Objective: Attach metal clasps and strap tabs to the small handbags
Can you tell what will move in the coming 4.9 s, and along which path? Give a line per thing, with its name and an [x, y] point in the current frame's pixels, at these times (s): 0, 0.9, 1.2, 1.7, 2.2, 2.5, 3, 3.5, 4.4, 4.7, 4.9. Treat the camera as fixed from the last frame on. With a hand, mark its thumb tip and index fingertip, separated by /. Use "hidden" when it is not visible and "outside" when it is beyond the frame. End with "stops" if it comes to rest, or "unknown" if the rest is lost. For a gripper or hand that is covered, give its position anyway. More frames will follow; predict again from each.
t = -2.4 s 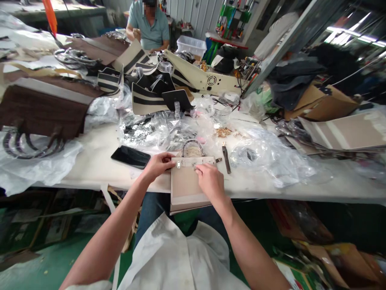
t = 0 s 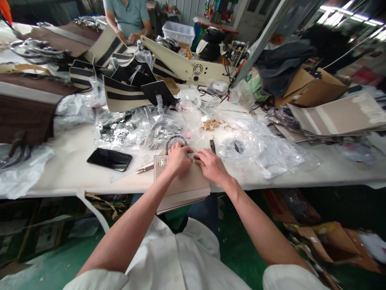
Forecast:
small metal hammer: [213, 147] [213, 147] [213, 147] [213, 147] [213, 147] [213, 147] [213, 147] [213, 147] [213, 147] [213, 158] [215, 157]
right hand: [198, 160]/[193, 160] [195, 159]/[192, 157] [196, 158]/[192, 156] [196, 158]/[192, 157] [196, 160]/[194, 158] [196, 159]/[194, 157] [195, 158]/[193, 157] [196, 161]/[193, 158] [202, 153]/[200, 148] [209, 144]/[213, 146] [210, 142]/[215, 143]

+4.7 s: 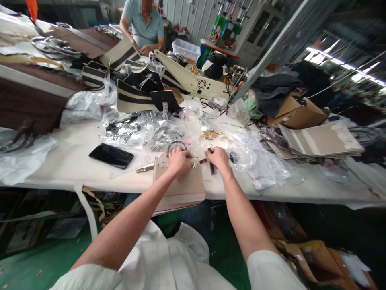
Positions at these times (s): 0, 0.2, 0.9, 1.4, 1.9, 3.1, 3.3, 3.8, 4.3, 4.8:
small metal hammer: [212, 164] [214, 164] [202, 159] [199, 158] [198, 157] [202, 155] [200, 156] [197, 151] [199, 159] [200, 156]
right hand: [208, 152]/[211, 154] [210, 150]/[214, 151] [203, 141]/[203, 158] [201, 143]/[202, 158] [199, 144]/[197, 161] [206, 130]/[209, 148] [202, 137]/[203, 154] [196, 122]/[199, 139] [204, 141]/[201, 158] [203, 138]/[200, 156]

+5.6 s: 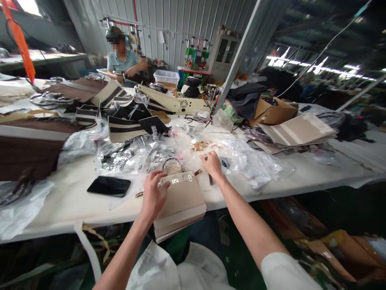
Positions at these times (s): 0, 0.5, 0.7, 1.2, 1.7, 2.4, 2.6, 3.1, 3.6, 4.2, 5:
small metal hammer: [210, 172] [211, 173] [208, 168] [215, 174] [222, 179] [170, 177] [171, 177] [169, 179] [171, 176] [167, 177] [171, 171]
left hand: [167, 182]/[169, 177] [111, 214]/[110, 214] [100, 222]/[96, 222] [152, 185]/[148, 183] [157, 184]/[157, 178] [157, 187]/[159, 181] stops
right hand: [201, 157]/[202, 159] [203, 161]/[204, 156] [201, 162]/[203, 157] [208, 164]/[209, 161] [214, 163]/[212, 168] [160, 160]/[163, 175] [158, 160]/[159, 175] [152, 165]/[155, 181] [158, 158]/[163, 174] [153, 149]/[162, 161] [151, 150]/[161, 166]

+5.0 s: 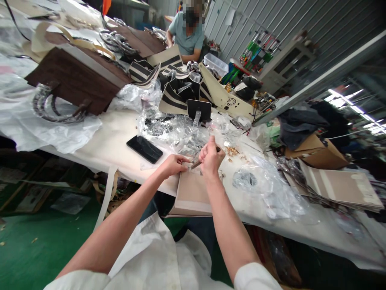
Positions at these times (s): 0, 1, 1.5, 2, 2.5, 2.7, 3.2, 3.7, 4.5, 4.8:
small metal hammer: [203, 160] [203, 162] [224, 172] [238, 180] [229, 169] [232, 176] stops
long cream tape strip: [107, 197] [107, 197] [107, 197] [107, 197] [107, 197] [107, 197] [107, 197] [101, 210] [82, 238] [158, 177]
left hand: [188, 169]/[191, 162] [189, 168]/[190, 161] [189, 168]/[190, 162] [190, 166]/[190, 161] [190, 166]/[185, 163] [189, 165]/[185, 164] [149, 171]/[148, 170] [104, 171]/[111, 174] [110, 176]/[104, 189] [158, 184]/[146, 196]
right hand: [211, 133]/[207, 152] [211, 142]/[203, 158] unknown

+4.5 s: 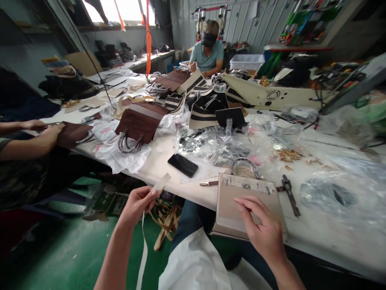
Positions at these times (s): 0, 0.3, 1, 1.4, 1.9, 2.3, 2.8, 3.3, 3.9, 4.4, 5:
long cream tape strip: [145, 238] [195, 192] [232, 203] [199, 216] [196, 217] [195, 219] [194, 219] [204, 208] [202, 222] [225, 197] [226, 202]
left hand: [158, 190]/[156, 200] [193, 198]/[185, 208] [236, 205]/[227, 214] [241, 182]/[234, 187] [237, 183]/[232, 187] [236, 184]/[232, 187] [238, 184]/[233, 187] [241, 164]/[230, 176] [233, 195]/[227, 204] [235, 198]/[230, 211] [239, 204]/[237, 211]
right hand: [242, 207]/[236, 203] [230, 199]/[226, 188] [255, 202]/[250, 205] [258, 184]/[264, 173] [255, 186]/[256, 175] [250, 183]/[249, 183] [246, 184]/[244, 188] [246, 187]/[241, 184] [246, 198]/[244, 186] [239, 197]/[236, 194] [235, 198]/[233, 203]

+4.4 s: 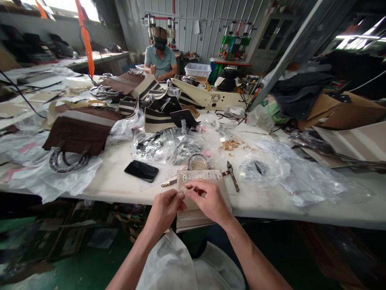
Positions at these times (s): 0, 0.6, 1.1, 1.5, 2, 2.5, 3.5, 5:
long cream tape strip: [180, 194] [181, 198] [151, 225] [153, 225] [153, 225] [153, 226] [156, 227] [168, 226]
left hand: [185, 193]/[183, 206] [188, 197]/[190, 203] [187, 186]/[188, 196] [191, 186]/[190, 196] [190, 186]/[190, 198] [193, 186]/[192, 196] [202, 197]/[202, 211] [214, 209]/[210, 195]
right hand: [188, 191]/[186, 188] [186, 192]/[186, 197] [187, 177]/[185, 181] [188, 175]/[185, 178] [187, 175]/[185, 179] [186, 180]/[182, 179] [185, 179]/[186, 185] [215, 201]/[213, 202]

